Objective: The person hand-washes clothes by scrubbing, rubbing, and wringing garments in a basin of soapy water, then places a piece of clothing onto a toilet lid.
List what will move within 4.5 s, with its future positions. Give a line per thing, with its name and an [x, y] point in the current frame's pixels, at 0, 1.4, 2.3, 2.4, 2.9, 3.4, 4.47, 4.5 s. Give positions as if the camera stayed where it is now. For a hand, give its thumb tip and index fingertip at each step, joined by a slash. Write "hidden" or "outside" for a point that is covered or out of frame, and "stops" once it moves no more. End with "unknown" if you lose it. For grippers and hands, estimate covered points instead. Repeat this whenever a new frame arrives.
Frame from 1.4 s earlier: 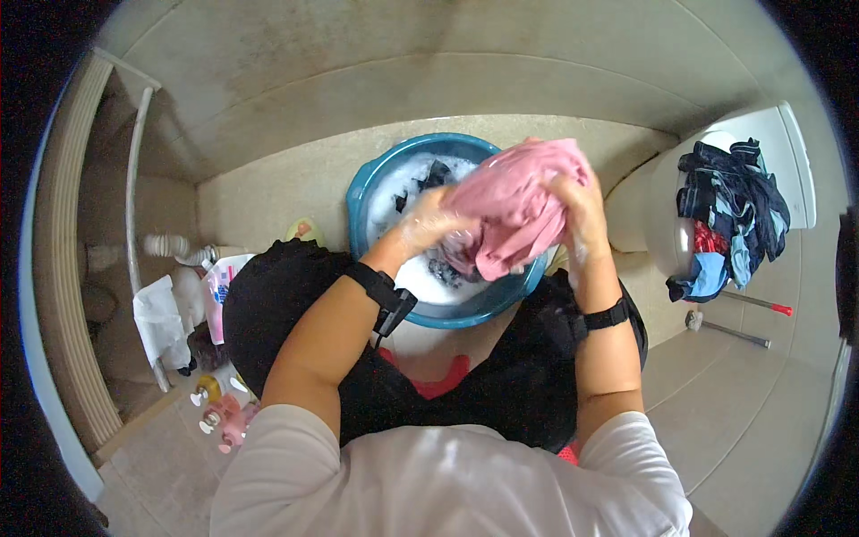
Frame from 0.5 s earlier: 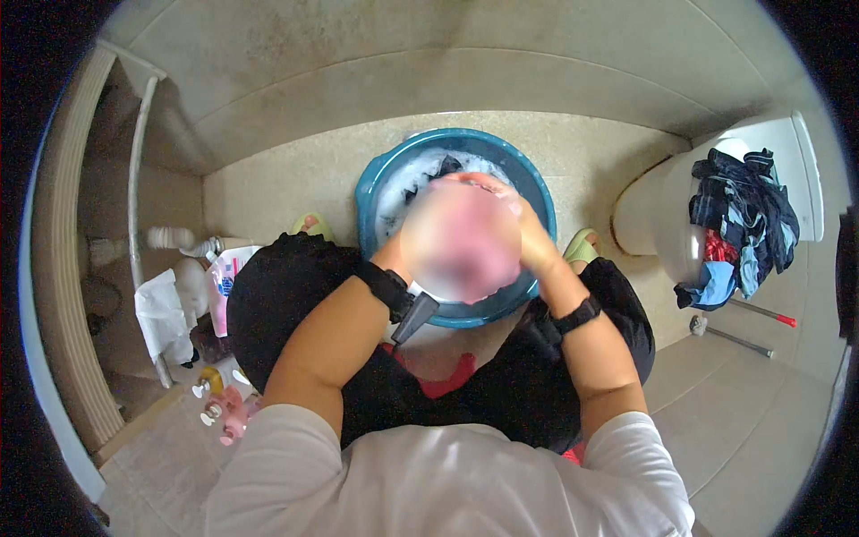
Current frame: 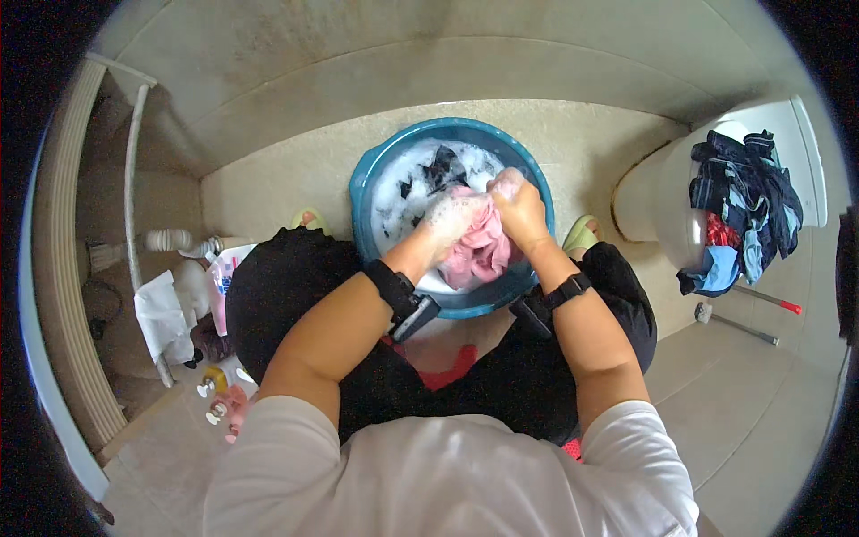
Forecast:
pink garment: [479, 242] [487, 239] [486, 229] [473, 218] [490, 205] [465, 215] [469, 224] [466, 224]
left hand: [485, 195]/[493, 202] [497, 189]/[513, 200] [495, 185]/[505, 191] [475, 183]/[476, 168] [467, 172]/[470, 157] [462, 162]/[477, 174] [461, 160]/[478, 168] [457, 155]/[474, 161]
right hand: [495, 189]/[501, 179] [487, 177]/[488, 173] [505, 174]/[504, 168] [488, 189]/[485, 165] [517, 178]/[512, 151] [454, 191]/[452, 177] [482, 179]/[484, 168] [481, 181]/[483, 164]

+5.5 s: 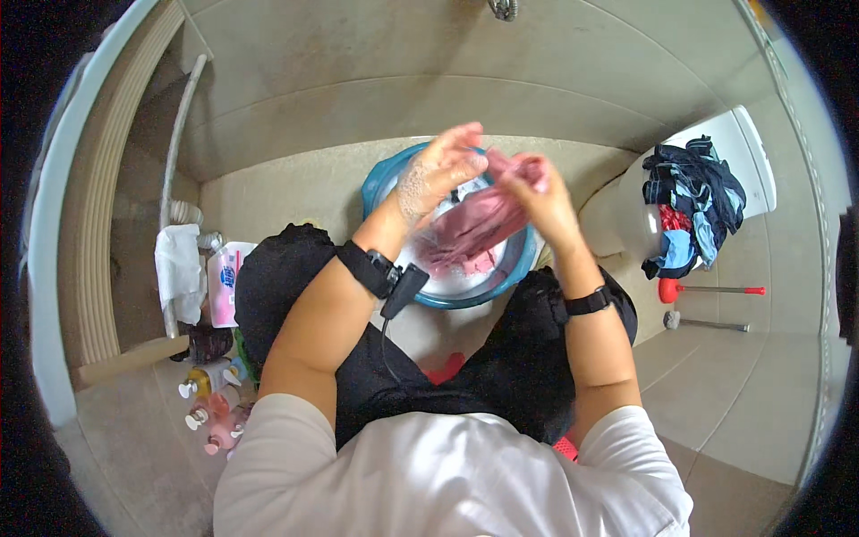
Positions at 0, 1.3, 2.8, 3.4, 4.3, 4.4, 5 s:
pink garment: [479, 222] [474, 233] [438, 204] [472, 223] [467, 242] stops
left hand: [482, 154]/[479, 127] [467, 185]/[476, 206] [455, 193]/[473, 197] [483, 224]/[481, 207] [469, 202]/[478, 209] [473, 208]/[477, 214] [484, 209]/[479, 215]
right hand: [503, 174]/[509, 160] [473, 157]/[478, 180] [437, 201]/[443, 190] [467, 238]/[470, 215] [472, 201]/[475, 205] [481, 200]/[480, 200] [478, 191]/[477, 204]

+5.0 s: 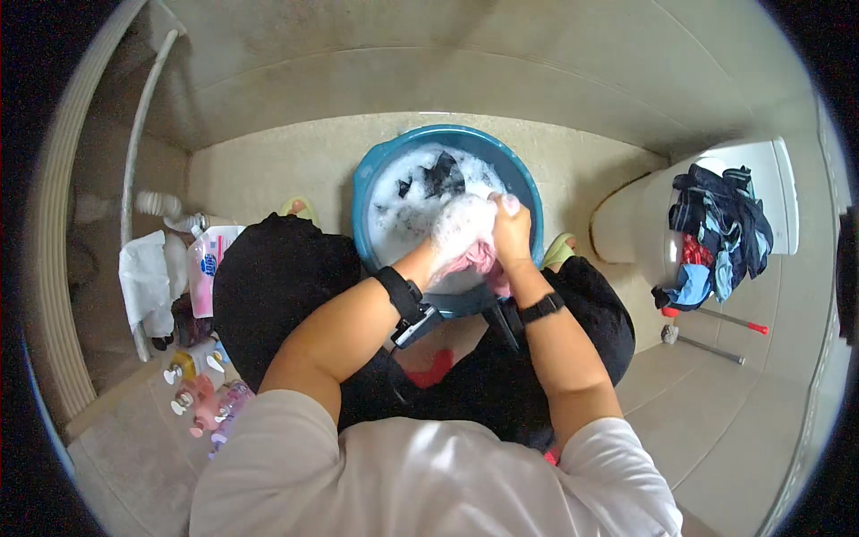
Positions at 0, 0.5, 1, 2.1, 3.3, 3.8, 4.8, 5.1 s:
pink garment: [478, 255] [500, 203] [496, 209] [470, 210] [481, 235] [506, 229] [502, 219] [463, 232]
left hand: [497, 217]/[491, 222] [514, 265]/[499, 262] [470, 173]/[474, 162] [456, 158]/[471, 162] [480, 188]/[483, 184] [489, 258]/[488, 223] [404, 180]/[405, 161] [430, 158]/[451, 158]
right hand: [494, 192]/[491, 205] [514, 205]/[505, 190] [531, 183]/[538, 160] [473, 205]/[469, 175] [511, 189]/[515, 190] [541, 190]/[520, 192] [632, 200]/[624, 184] [524, 218]/[531, 224]

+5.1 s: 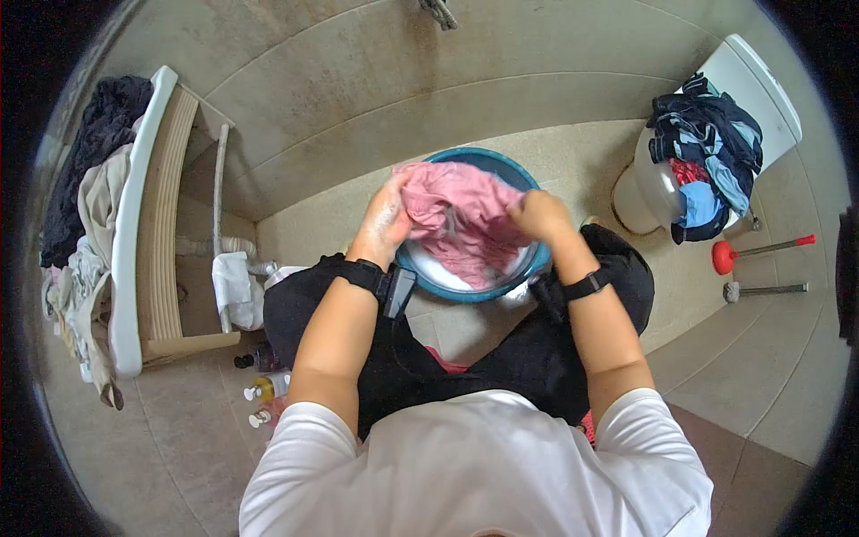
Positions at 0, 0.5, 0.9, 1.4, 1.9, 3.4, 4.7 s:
pink garment: [463, 219] [476, 223] [486, 214] [503, 227] [495, 219] [502, 210] [466, 228]
left hand: [417, 170]/[433, 166] [480, 208]/[487, 184] [476, 218]/[477, 202] [497, 251]/[502, 251] [491, 219]/[502, 212] [489, 204]/[499, 196] [473, 200]/[478, 200]
right hand: [510, 196]/[523, 202] [467, 206]/[458, 205] [471, 201]/[461, 201] [483, 231]/[472, 209] [477, 208]/[471, 201] [496, 192]/[483, 188] [461, 212]/[468, 181]

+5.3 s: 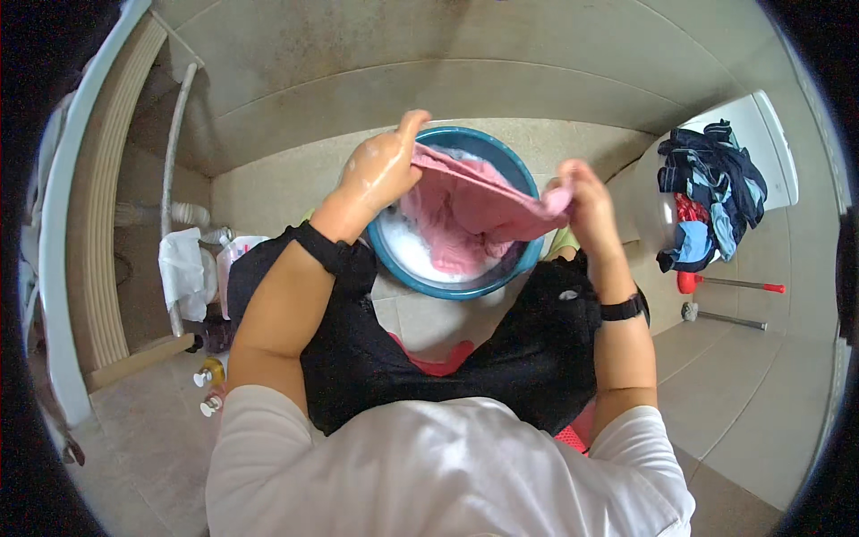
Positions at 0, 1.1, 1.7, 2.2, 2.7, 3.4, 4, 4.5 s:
pink garment: [470, 208] [458, 230] [498, 190] [483, 206] [451, 203] [466, 211] [457, 220] [483, 204]
left hand: [420, 153]/[420, 140] [438, 231]/[437, 221] [506, 192]/[509, 177] [462, 177]/[476, 173] [462, 199]/[467, 195] [418, 164]/[469, 170] [474, 186]/[481, 183] [513, 229]/[511, 204]
right hand: [571, 180]/[559, 168] [466, 243]/[463, 240] [498, 156]/[490, 153] [488, 201]/[479, 183] [464, 183]/[465, 190] [479, 237]/[472, 198] [455, 196]/[458, 179] [515, 175]/[491, 181]

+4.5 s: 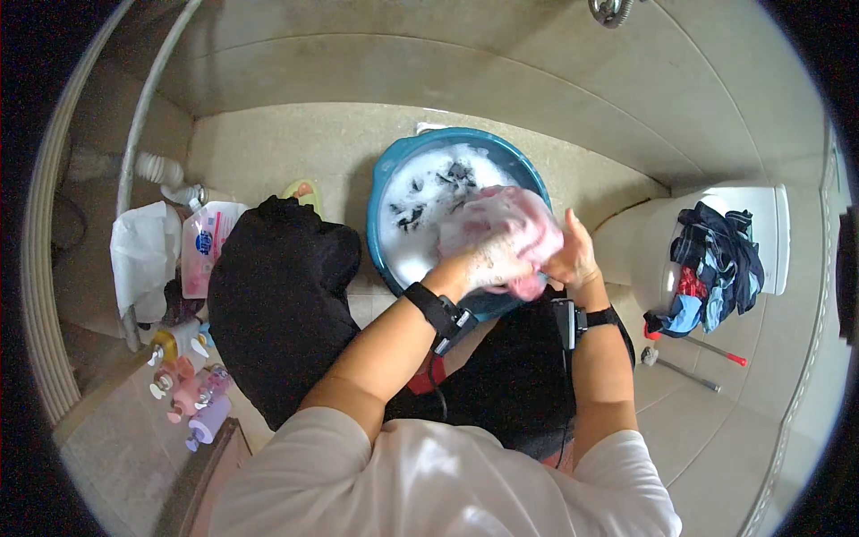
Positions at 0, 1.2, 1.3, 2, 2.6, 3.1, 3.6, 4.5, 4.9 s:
pink garment: [506, 232] [498, 248] [486, 248] [482, 264] [502, 234] [488, 252] [468, 268] [528, 250] [465, 244]
left hand: [533, 270]/[533, 239] [523, 235]/[527, 229] [513, 238]/[519, 231] [487, 207]/[501, 217] [482, 180]/[508, 198] [498, 213]/[503, 217] [464, 196]/[480, 207] [499, 246]/[502, 223] [457, 252]/[459, 228]
right hand: [550, 213]/[519, 208] [520, 216]/[512, 216] [525, 207]/[500, 208] [486, 198]/[485, 208] [537, 196]/[537, 185] [495, 191]/[496, 201] [460, 202]/[464, 205] [564, 243]/[563, 211] [514, 261]/[522, 220]

